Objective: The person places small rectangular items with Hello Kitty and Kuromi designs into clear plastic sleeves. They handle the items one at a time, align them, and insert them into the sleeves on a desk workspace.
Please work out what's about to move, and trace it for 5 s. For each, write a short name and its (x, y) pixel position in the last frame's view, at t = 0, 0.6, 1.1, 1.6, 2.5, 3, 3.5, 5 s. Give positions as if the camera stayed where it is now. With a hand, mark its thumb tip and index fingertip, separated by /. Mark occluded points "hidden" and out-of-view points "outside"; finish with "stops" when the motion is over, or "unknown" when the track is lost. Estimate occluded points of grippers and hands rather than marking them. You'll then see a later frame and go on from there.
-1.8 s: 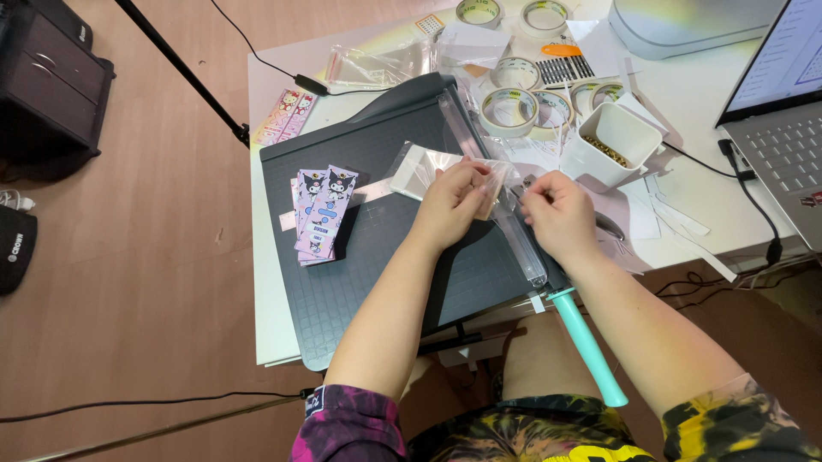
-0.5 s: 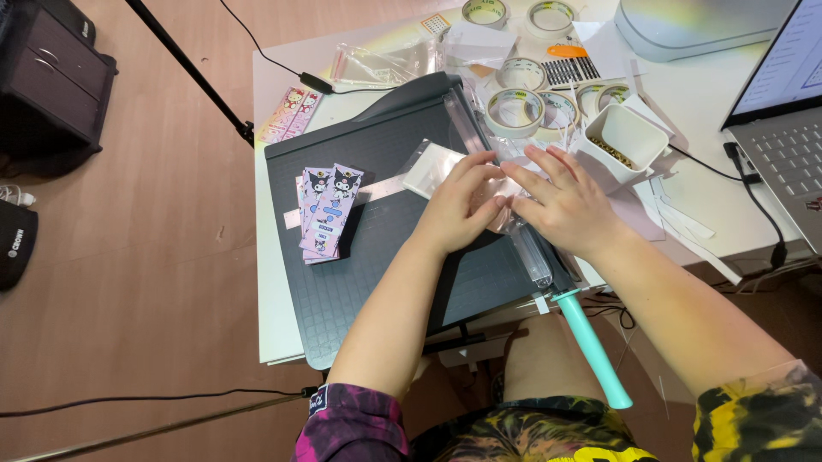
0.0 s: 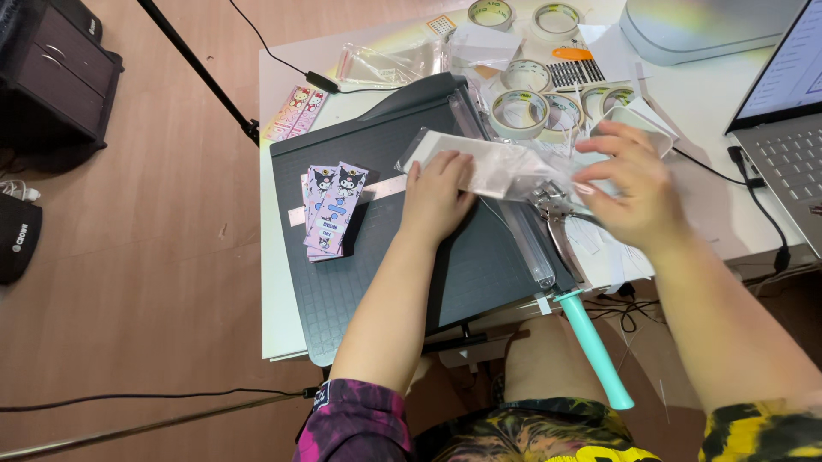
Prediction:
pack of clear plastic sleeves: (473, 166) (438, 168) stops
single clear plastic sleeve: hidden (438, 250) (302, 259) (365, 300) (421, 322) (456, 342) (429, 339) (427, 281)
purple Kuromi division bookmark: (338, 207) (338, 207) (338, 207) (349, 198) (468, 263) (490, 233) (481, 281) (405, 294)
left hand: (470, 193)/(469, 159) (521, 293)/(499, 213) (321, 288)/(314, 276) (356, 309)/(335, 293) (389, 311)/(416, 323) (454, 323)/(406, 273) (433, 319)/(422, 320) (410, 285)/(433, 275)
right hand: (580, 183)/(580, 178) (549, 193)/(568, 192) (404, 328)/(414, 319) (356, 181)/(374, 151) (475, 237)/(469, 190) (516, 208)/(526, 172) (509, 253)/(520, 218) (476, 310)/(473, 293)

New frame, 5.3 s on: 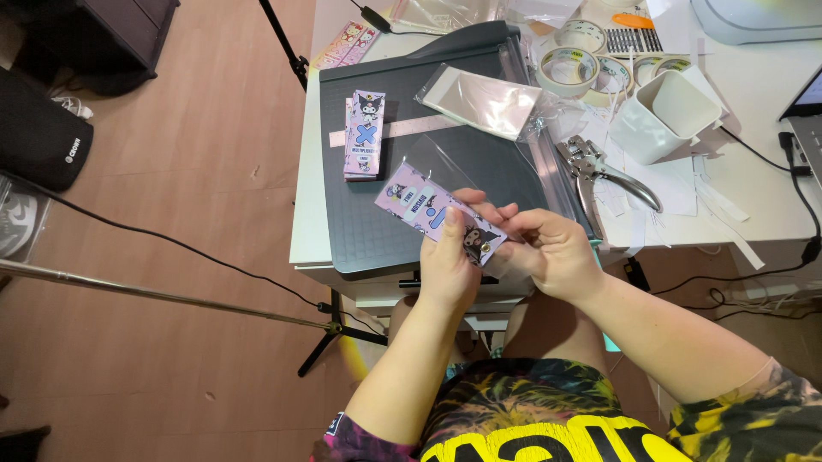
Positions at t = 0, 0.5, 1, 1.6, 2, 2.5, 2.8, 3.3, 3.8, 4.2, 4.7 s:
single clear plastic sleeve: (456, 205) (377, 218) (369, 234) (357, 231) (358, 225) (413, 221) (433, 230) (433, 236) (446, 242) (449, 239) (435, 238)
purple Kuromi division bookmark: (438, 214) (344, 224) (342, 244) (344, 245) (344, 239) (396, 233) (413, 241) (417, 246) (426, 249) (430, 253) (415, 248)
purple Kuromi multiplication bookmark: (365, 132) (365, 132) (365, 133) (377, 138) (422, 146) (520, 235) (537, 219) (557, 237) (567, 257) (563, 255) (577, 265)
left hand: (447, 208)/(477, 197) (349, 219)/(359, 206) (354, 231)/(346, 214) (372, 244)/(337, 215) (372, 238)/(333, 211) (420, 236)/(391, 198) (444, 247)/(415, 203) (439, 249)/(416, 211) (455, 264)/(438, 213) (458, 267)/(448, 219) (437, 253)/(424, 216)
right hand: (497, 250)/(502, 227) (455, 214)/(450, 202) (365, 133)/(369, 84) (383, 139)/(398, 88) (453, 134)/(446, 113) (560, 211)/(546, 193) (578, 207)/(575, 184) (595, 231)/(602, 207) (608, 240)/(606, 216) (604, 238)/(606, 216) (621, 250)/(627, 226)

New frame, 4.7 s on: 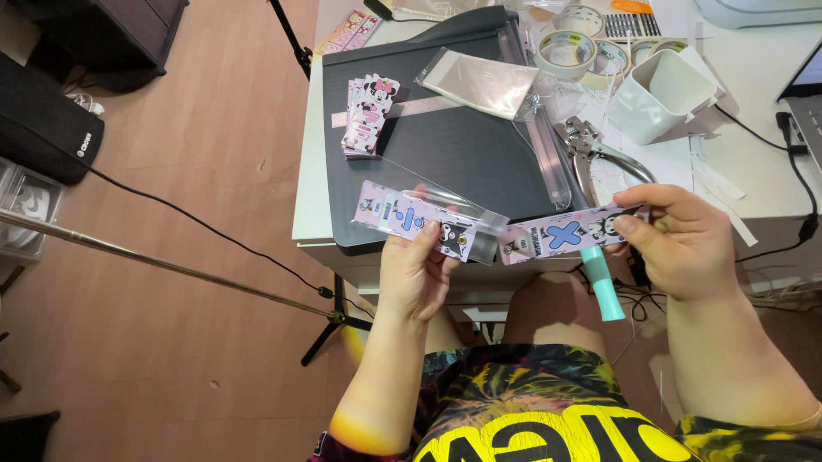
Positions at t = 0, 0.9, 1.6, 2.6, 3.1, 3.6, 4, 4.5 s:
single clear plastic sleeve: (434, 210) (451, 216) (458, 217) (457, 205) (481, 205) (476, 210) (481, 213) (477, 207)
purple Kuromi division bookmark: (415, 221) (432, 229) (444, 225) (443, 213) (470, 216) (463, 222) (467, 222) (460, 215)
purple Kuromi multiplication bookmark: (572, 234) (572, 226) (552, 230) (487, 195) (515, 195) (509, 215) (514, 210) (513, 199)
left hand: (436, 224)/(424, 190) (447, 219)/(450, 203) (462, 223)/(458, 197) (459, 206)/(460, 199) (485, 217)/(494, 211) (451, 212)/(448, 169) (452, 219)/(463, 184) (436, 216)/(454, 177)
right hand: (616, 221)/(622, 197) (619, 214)/(625, 191) (598, 220)/(599, 195) (525, 231)/(535, 179) (533, 216)/(559, 179) (521, 236)/(542, 191) (530, 243)/(546, 196) (531, 224)/(551, 193)

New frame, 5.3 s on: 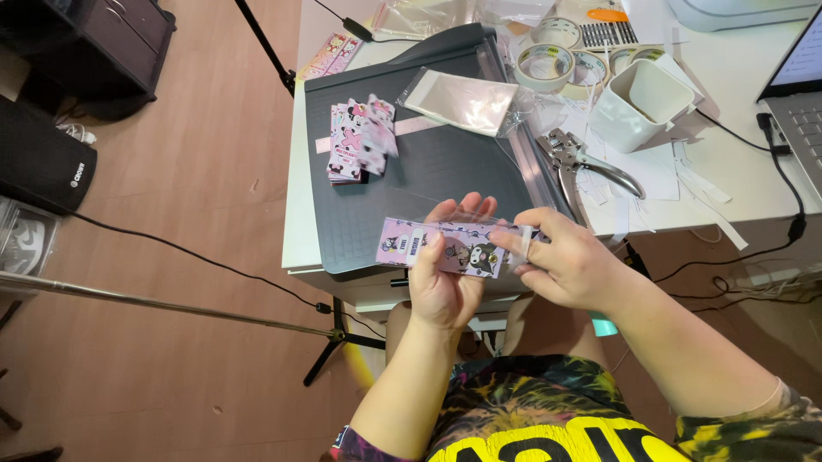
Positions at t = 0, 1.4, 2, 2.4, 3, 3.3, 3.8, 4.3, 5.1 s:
single clear plastic sleeve: (460, 237) (445, 230) (465, 210) (470, 201) (454, 198) (451, 197) (455, 201) (449, 196) (443, 197)
purple Kuromi division bookmark: (439, 248) (437, 240) (460, 223) (467, 217) (458, 212) (457, 210) (462, 213) (452, 207) (447, 209)
purple Kuromi multiplication bookmark: (485, 235) (470, 224) (491, 201) (480, 184) (448, 189) (440, 188) (446, 193) (438, 189) (433, 191)
left hand: (441, 236)/(449, 202) (410, 222)/(414, 194) (423, 217)/(420, 193) (411, 210)/(419, 207) (411, 214)/(416, 206) (409, 218)/(410, 209) (419, 224)/(413, 200) (415, 219)/(402, 191) (417, 214)/(389, 193)
right hand: (515, 262)/(497, 234) (499, 248)/(506, 215) (524, 224)/(543, 185) (513, 192)/(520, 143) (501, 158)/(507, 149) (492, 148)/(495, 146) (489, 152)/(488, 150) (492, 163)/(492, 157) (484, 177)/(484, 162)

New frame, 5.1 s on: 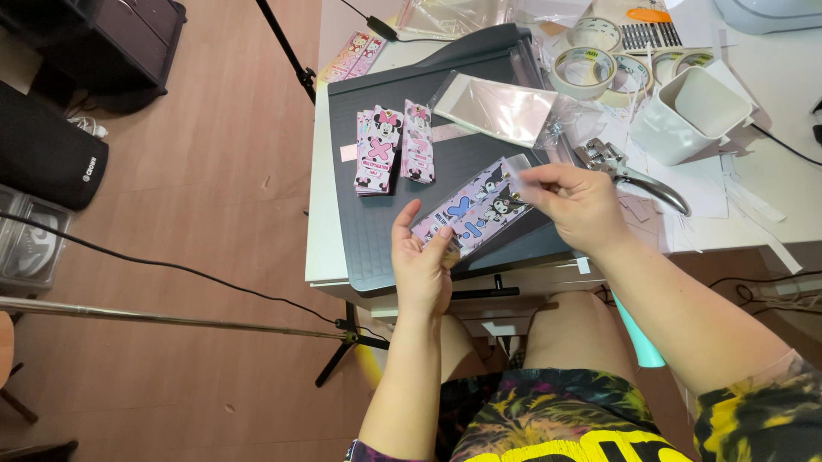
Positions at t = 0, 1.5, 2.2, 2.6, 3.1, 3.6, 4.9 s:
single clear plastic sleeve: (475, 210) (478, 223) (476, 231) (472, 231) (474, 221) (477, 228) (472, 221)
purple Kuromi division bookmark: (479, 223) (476, 228) (473, 241) (468, 242) (470, 235) (469, 241) (470, 230)
purple Kuromi multiplication bookmark: (465, 204) (467, 210) (468, 221) (463, 219) (470, 212) (476, 214) (465, 211)
left hand: (448, 228)/(416, 204) (450, 222)/(442, 213) (446, 224)/(443, 216) (434, 219)/(423, 201) (430, 219)/(428, 215) stops
right hand: (521, 191)/(522, 176) (517, 215)/(516, 194) (513, 221)/(509, 218) (528, 215)/(512, 221) (529, 193)/(529, 188) (518, 220)/(503, 212) (519, 194)/(517, 183)

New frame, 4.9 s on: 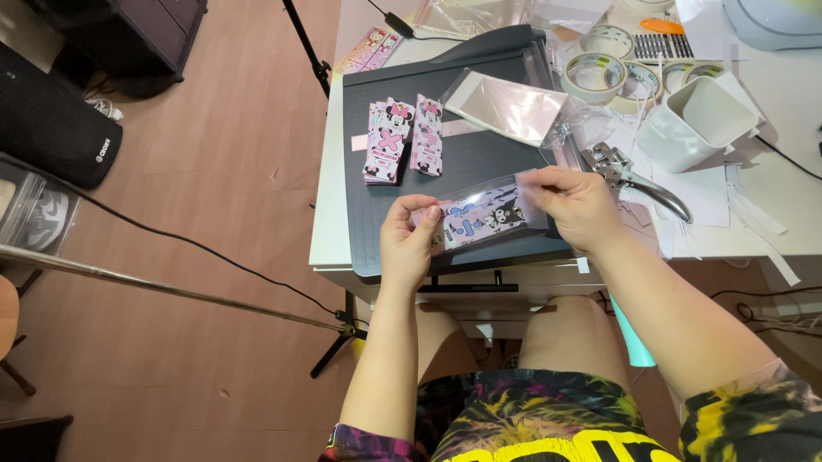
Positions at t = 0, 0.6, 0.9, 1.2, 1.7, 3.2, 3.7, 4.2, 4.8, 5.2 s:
single clear plastic sleeve: (477, 214) (491, 227) (485, 214) (482, 220) (479, 216) (469, 196) (473, 197) (478, 205) (498, 237) (498, 244)
purple Kuromi division bookmark: (474, 223) (484, 235) (479, 220) (477, 229) (476, 229) (470, 212) (474, 214) (480, 222) (508, 254) (505, 258)
purple Kuromi multiplication bookmark: (470, 204) (481, 211) (474, 201) (474, 206) (473, 202) (456, 190) (460, 192) (464, 201) (479, 242) (478, 248)
left hand: (436, 207)/(433, 203) (460, 222)/(454, 196) (452, 209)/(437, 185) (455, 212)/(431, 176) (444, 211)/(433, 181) (445, 199)/(428, 179) (445, 201)/(437, 191) (416, 199)/(436, 179) (508, 257)/(507, 242) (493, 229)/(499, 234)
right hand: (524, 191)/(523, 180) (517, 205)/(522, 196) (522, 183)/(532, 188) (518, 194)/(516, 195) (527, 184)/(525, 186) (516, 192)/(518, 175) (518, 195)/(520, 167) (521, 201)/(519, 174) (525, 210)/(515, 188) (525, 216)/(503, 197)

